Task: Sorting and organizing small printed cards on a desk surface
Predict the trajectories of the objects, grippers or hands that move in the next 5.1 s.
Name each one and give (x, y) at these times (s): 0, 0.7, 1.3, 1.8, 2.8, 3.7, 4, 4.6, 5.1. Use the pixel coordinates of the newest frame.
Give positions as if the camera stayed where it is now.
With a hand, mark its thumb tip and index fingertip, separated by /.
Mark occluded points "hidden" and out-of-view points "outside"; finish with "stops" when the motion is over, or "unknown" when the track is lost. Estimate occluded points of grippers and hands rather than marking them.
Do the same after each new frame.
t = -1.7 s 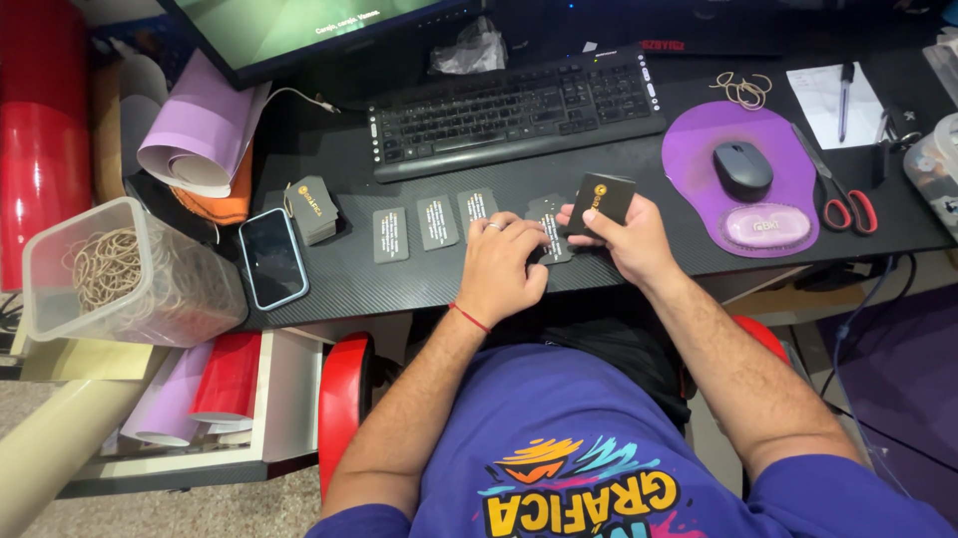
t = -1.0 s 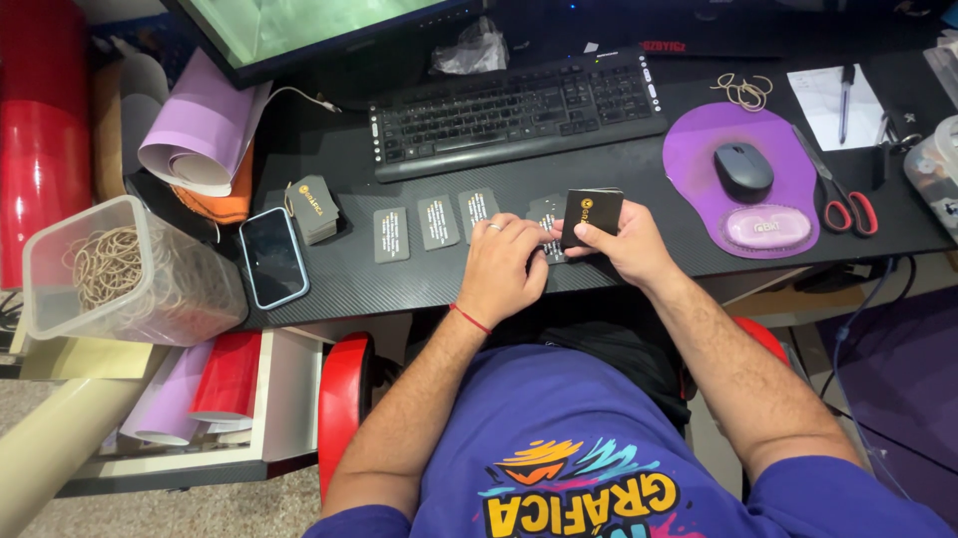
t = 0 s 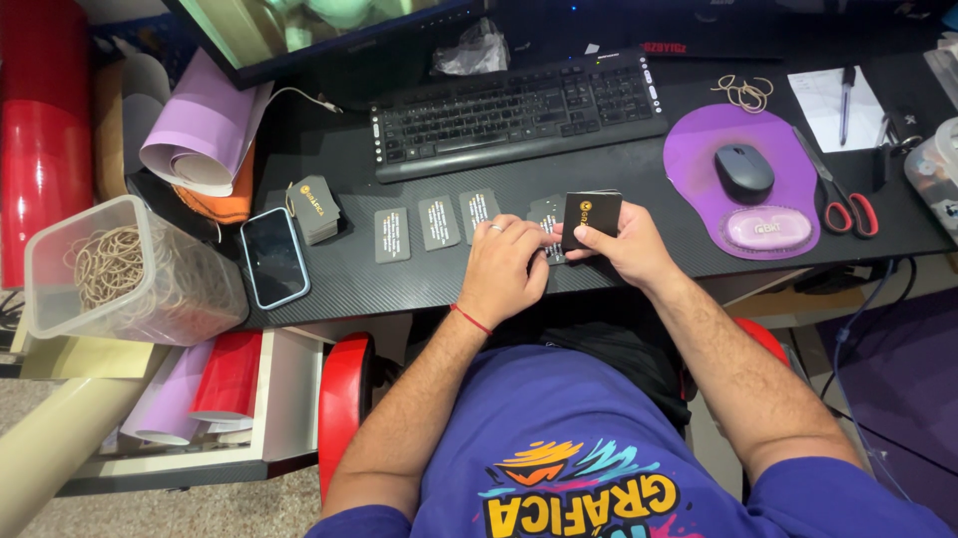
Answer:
stack of black cards with gold logo: (591, 220) (591, 219) (591, 220) (592, 220) (591, 220) (591, 221) (595, 218) (609, 207) (636, 196)
pile of dark cards with white text: (548, 230) (548, 230) (548, 230) (548, 230) (548, 230) (548, 230) (548, 230) (548, 230) (569, 241)
left hand: (542, 254)/(550, 246) (543, 254)/(551, 248) (543, 255)/(551, 248) (542, 254)/(550, 249) (542, 255)/(550, 250) (543, 256)/(551, 251) (541, 255)/(547, 249) (558, 213)/(564, 199) (594, 259)/(574, 208)
right hand: (570, 230)/(571, 216) (569, 231)/(570, 216) (570, 230)/(571, 215) (570, 230)/(571, 216) (570, 230)/(571, 216) (570, 231)/(571, 217) (573, 228)/(574, 212) (582, 215)/(582, 203) (617, 191)/(616, 178)

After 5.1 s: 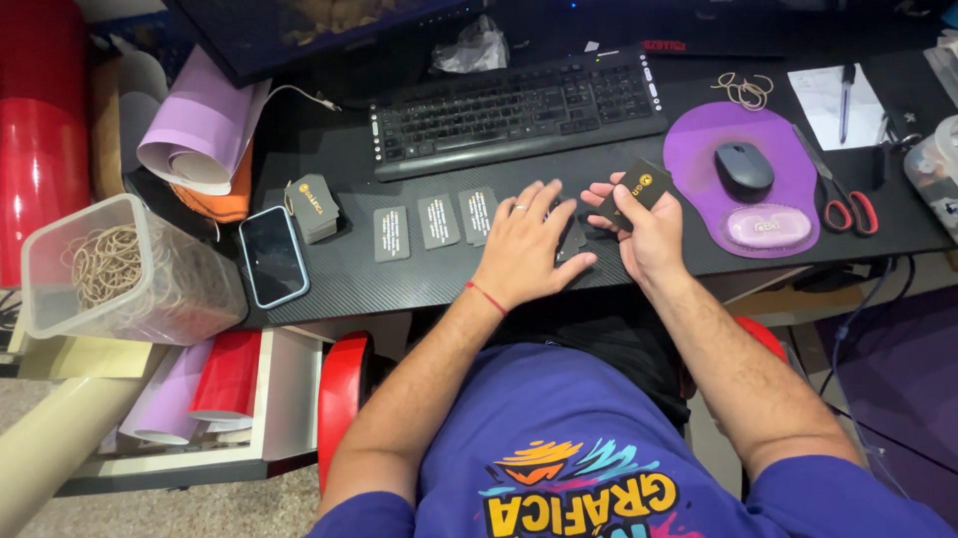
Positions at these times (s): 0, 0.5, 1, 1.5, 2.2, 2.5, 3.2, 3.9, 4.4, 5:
stack of black cards with gold logo: (635, 194) (633, 195) (630, 198) (623, 200) (605, 213) (608, 211) (619, 200) (659, 184) (637, 195) (666, 181)
pile of dark cards with white text: (567, 239) (575, 263) (542, 246) (549, 243) (539, 245) (548, 257) (528, 227) (509, 200) stops
left hand: (593, 257)/(572, 206) (602, 309)/(584, 246) (573, 246)/(553, 235) (557, 257)/(570, 234) (572, 259)/(561, 262) (577, 290)/(551, 267) (589, 253)/(561, 168) (582, 196)/(593, 200) (601, 199)/(593, 182) (584, 187)/(594, 186)
right hand: (616, 189)/(614, 176) (613, 192)/(609, 179) (610, 196)/(606, 184) (604, 200)/(600, 188) (584, 217)/(577, 202) (589, 215)/(579, 201) (597, 203)/(602, 186) (639, 189)/(637, 168) (613, 205)/(622, 192) (654, 181)/(648, 159)

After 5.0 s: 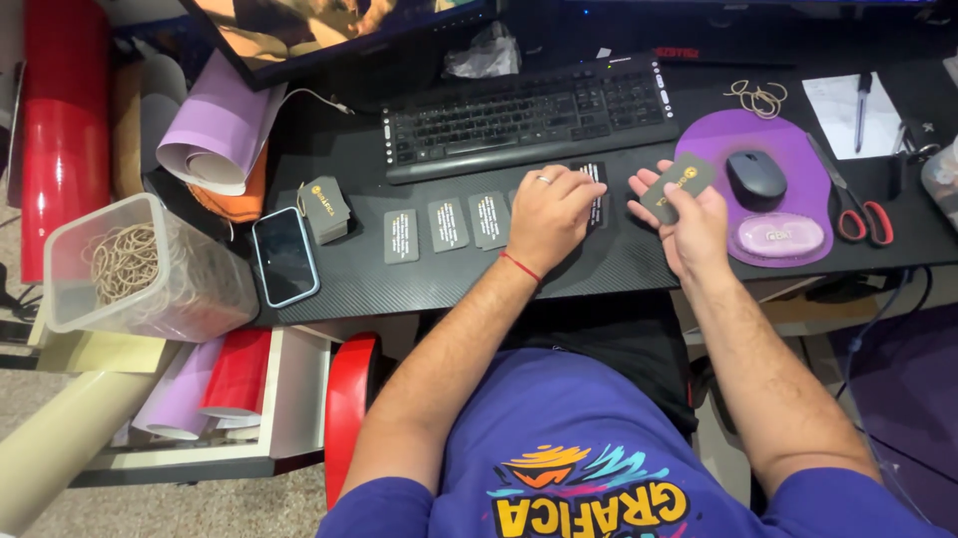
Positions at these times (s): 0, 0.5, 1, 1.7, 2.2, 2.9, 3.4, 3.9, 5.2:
stack of black cards with gold logo: (677, 187) (654, 195) (625, 209) (659, 191) (627, 213) (654, 191) (635, 205) (636, 207) (614, 214)
left hand: (594, 191)/(604, 191) (603, 230)/(599, 223) (611, 212)/(612, 180) (589, 221)/(598, 218) (614, 216)/(606, 180) (594, 215)/(598, 213) (605, 205)/(600, 195) (597, 197)/(593, 187) (613, 215)/(606, 184)
right hand: (664, 187)/(659, 165) (634, 199)/(639, 184) (608, 224)/(610, 211) (640, 195)/(644, 176) (605, 230)/(612, 212) (638, 198)/(640, 174) (615, 213)/(622, 203) (622, 205)/(614, 204) (606, 227)/(603, 219)

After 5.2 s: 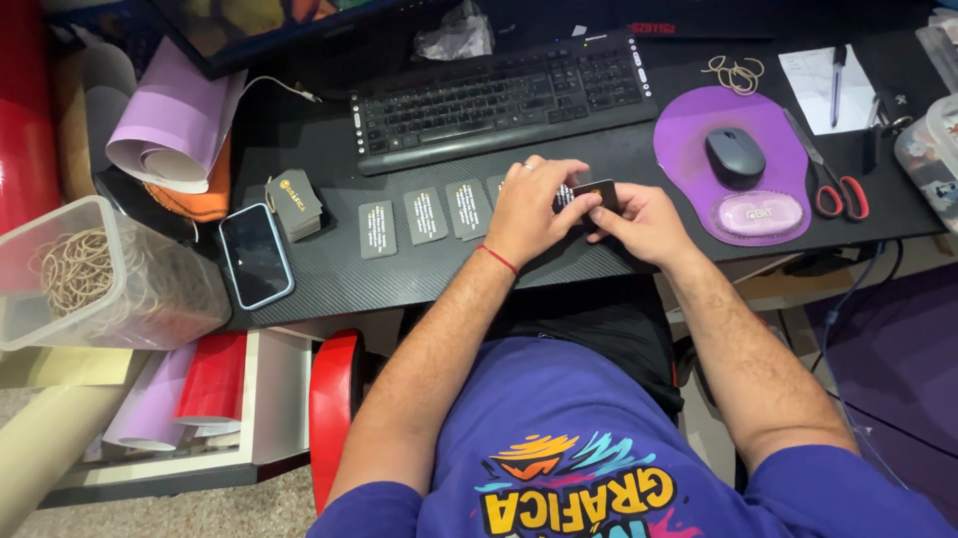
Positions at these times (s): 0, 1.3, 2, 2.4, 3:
stack of black cards with gold logo: (596, 197) (561, 175) (556, 184) stops
left hand: (595, 198)/(586, 167) (579, 201)/(568, 201) (513, 215)/(488, 189) (349, 223)/(389, 190) (483, 235)/(482, 197)
right hand: (588, 210)/(585, 202) (599, 196)/(596, 185) (549, 244)/(561, 200) (677, 174)/(619, 154) (525, 257)/(546, 191)

